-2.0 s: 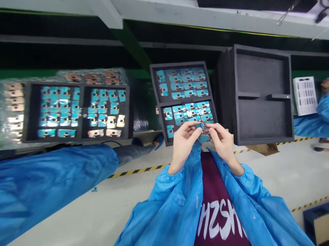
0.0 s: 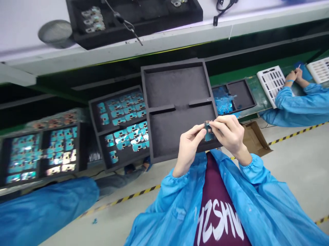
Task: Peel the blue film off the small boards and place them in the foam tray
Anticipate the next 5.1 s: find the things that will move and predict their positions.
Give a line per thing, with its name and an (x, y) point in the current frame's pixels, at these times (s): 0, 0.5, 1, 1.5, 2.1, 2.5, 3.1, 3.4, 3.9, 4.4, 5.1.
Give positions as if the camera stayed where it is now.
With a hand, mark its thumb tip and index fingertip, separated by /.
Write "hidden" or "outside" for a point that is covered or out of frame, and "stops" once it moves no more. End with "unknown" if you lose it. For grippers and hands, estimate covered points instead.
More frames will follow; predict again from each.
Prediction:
small copper and silver board: (208, 131) (200, 123) (191, 126) (205, 130) (214, 134) stops
small copper and silver board: (139, 147) (139, 147) (139, 147) (139, 147) (139, 147) (131, 148) (116, 150) (166, 132) (191, 130) (196, 130) (191, 123)
piece of blue film: (208, 132) (203, 130) (238, 106) (225, 104) hidden hidden hidden hidden hidden hidden hidden
piece of blue film: (139, 147) (139, 147) (139, 147) (139, 147) (139, 147) (131, 148) (116, 150) (166, 132) (191, 130) (197, 131) (198, 133)
left hand: (208, 129)/(209, 125) (199, 121)/(199, 119) (194, 120)/(191, 123) (205, 127)/(202, 128) (213, 132)/(214, 130) (129, 137)/(134, 132) (120, 146)/(120, 147) (158, 136)/(158, 137) (190, 129)/(191, 128) (194, 131)/(195, 126) (190, 122)/(187, 121)
right hand: (212, 128)/(207, 125) (213, 137)/(206, 137) (239, 103)/(239, 103) (225, 99)/(226, 100) (223, 120)/(220, 115) (222, 118)/(221, 114) (224, 113)/(223, 105) (175, 137)/(173, 129) (195, 125)/(187, 122) (201, 123)/(195, 122) (211, 142)/(204, 141)

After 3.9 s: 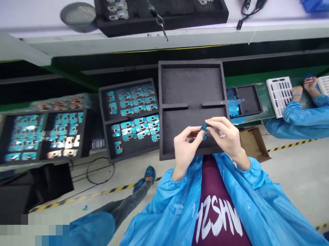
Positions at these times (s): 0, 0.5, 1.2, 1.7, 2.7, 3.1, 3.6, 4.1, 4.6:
small copper and silver board: (223, 137) (223, 137) (223, 137) (223, 137) (223, 137) (221, 136) (222, 132) (218, 118) (217, 116)
small copper and silver board: (205, 131) (210, 132) (205, 124) (217, 121) (218, 110) stops
piece of blue film: (205, 131) (210, 133) (211, 135) (239, 106) (229, 106) (226, 106) (224, 107) (223, 109) (222, 106)
left hand: (205, 131)/(204, 129) (210, 133)/(209, 127) (205, 123)/(200, 122) (217, 119)/(216, 119) (219, 122)/(219, 120) (219, 141)/(216, 130) (220, 133)/(218, 130) (216, 120)/(217, 117) (214, 120)/(216, 117)
right hand: (210, 127)/(203, 124) (215, 126)/(210, 125) (223, 145)/(219, 144) (238, 108)/(238, 111) (229, 106)/(229, 105) (225, 107)/(225, 105) (224, 108)/(223, 107) (223, 109)/(222, 108) (224, 103)/(222, 105)

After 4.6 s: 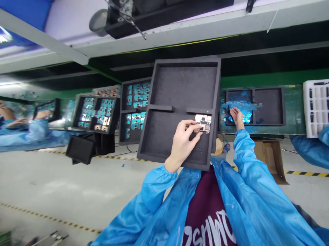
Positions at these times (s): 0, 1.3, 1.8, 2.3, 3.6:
small board with blue film: hidden (152, 126) (155, 135) (164, 160) (176, 148)
left hand: (199, 132)/(201, 128) (154, 130)/(156, 127) unknown
right hand: (235, 107)/(233, 109) (235, 146)/(236, 158) (235, 153)/(230, 156) (170, 165)/(175, 149) (189, 140)/(185, 137)

